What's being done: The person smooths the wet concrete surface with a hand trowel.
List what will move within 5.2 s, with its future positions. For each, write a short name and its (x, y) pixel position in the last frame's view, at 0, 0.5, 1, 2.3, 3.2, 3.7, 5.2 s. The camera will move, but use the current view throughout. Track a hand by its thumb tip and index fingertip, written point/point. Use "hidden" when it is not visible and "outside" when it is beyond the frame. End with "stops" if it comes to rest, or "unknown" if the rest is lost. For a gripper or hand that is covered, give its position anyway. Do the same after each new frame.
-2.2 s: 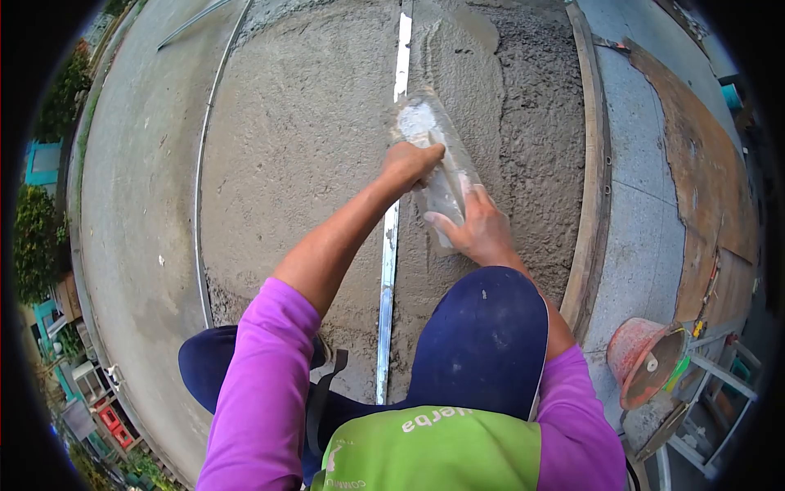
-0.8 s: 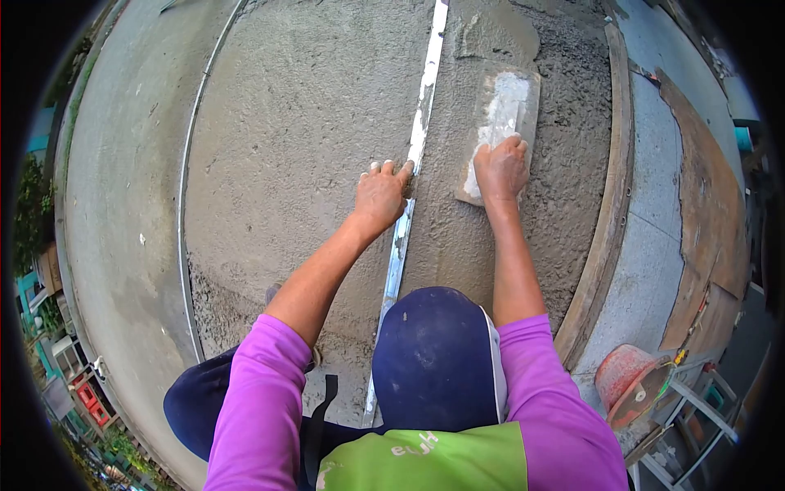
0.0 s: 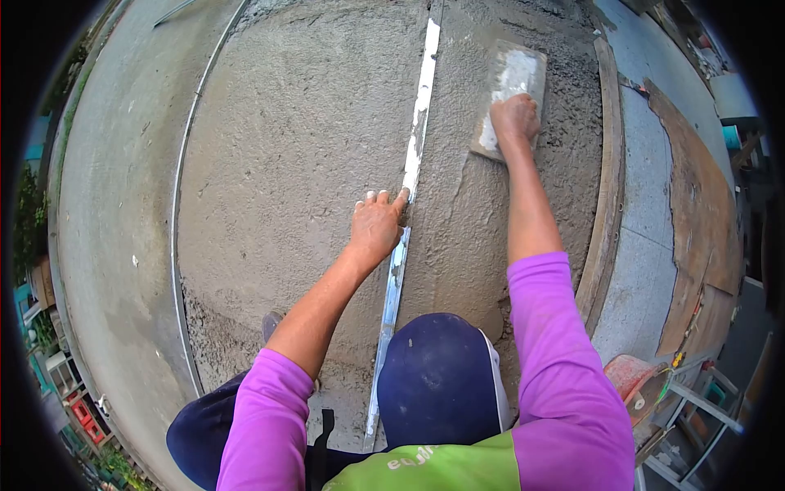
rectangular hand trowel: (510, 102) (464, 80) (545, 113) (501, 63) (595, 184) (595, 253) (473, 314)
left hand: (398, 227)/(404, 190) (398, 227)/(405, 190) (397, 226)/(403, 191) (398, 228)/(406, 192) (389, 217)/(397, 185) (278, 357)/(277, 321) (331, 423)/(322, 389)
right hand: (505, 103)/(527, 102) (457, 79)/(479, 71) (542, 117)/(562, 118) (493, 58)/(510, 56) (594, 173)/(602, 164) (589, 252)/(616, 261) (453, 343)/(474, 349)

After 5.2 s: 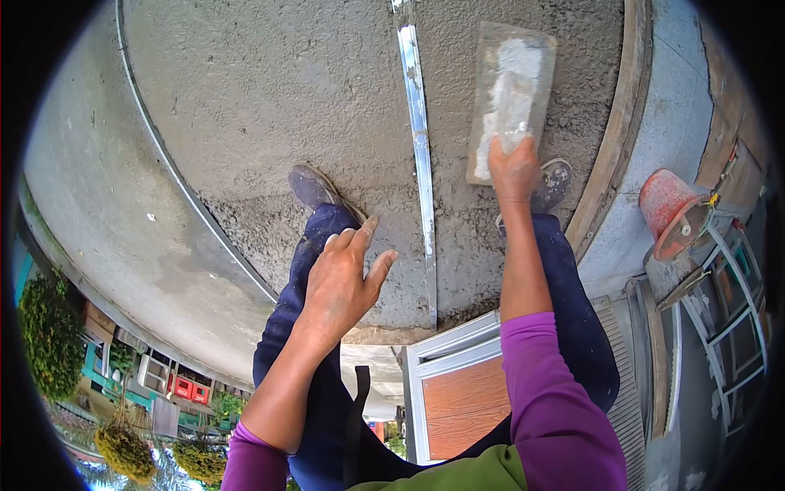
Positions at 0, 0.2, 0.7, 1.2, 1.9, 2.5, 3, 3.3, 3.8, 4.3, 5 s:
rectangular hand trowel: (510, 104) (471, 92) (586, 76) outside outside outside (486, 111) (461, 95) (577, 65) outside outside
left hand: (390, 257)/(370, 222) (393, 258)/(376, 222) (405, 258)/(387, 221) (394, 238)/(369, 204) (390, 220)/(361, 183) (378, 212)/(349, 175) (399, 246)/(377, 209) (399, 254)/(377, 215) (414, 249)/(393, 207) (395, 230)/(368, 190) (348, 196)/(316, 150)
right hand: (496, 138)/(519, 143) (465, 126)/(489, 123) (572, 97)/(592, 107) (456, 9)/(484, 8) (513, 25)/(539, 28) outside (472, 146)/(496, 147) (452, 129)/(476, 126) (566, 81)/(584, 91) (476, 27)/(503, 26) outside

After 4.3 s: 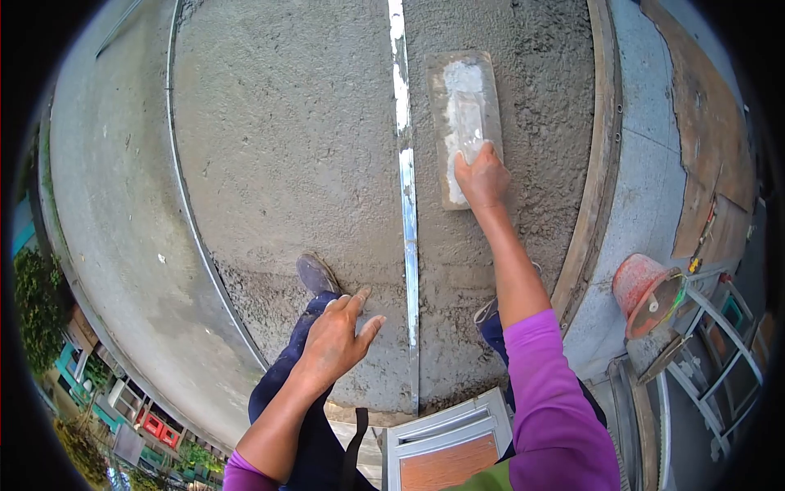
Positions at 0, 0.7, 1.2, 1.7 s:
rectangular hand trowel: (467, 129) (539, 59) outside (555, 78)
left hand: (380, 323)/(363, 292) (349, 298)/(330, 261) (336, 291)/(305, 244) (342, 311)/(319, 267)
right hand: (459, 156)/(482, 153) (533, 66)/(553, 72) outside (553, 84)/(567, 92)

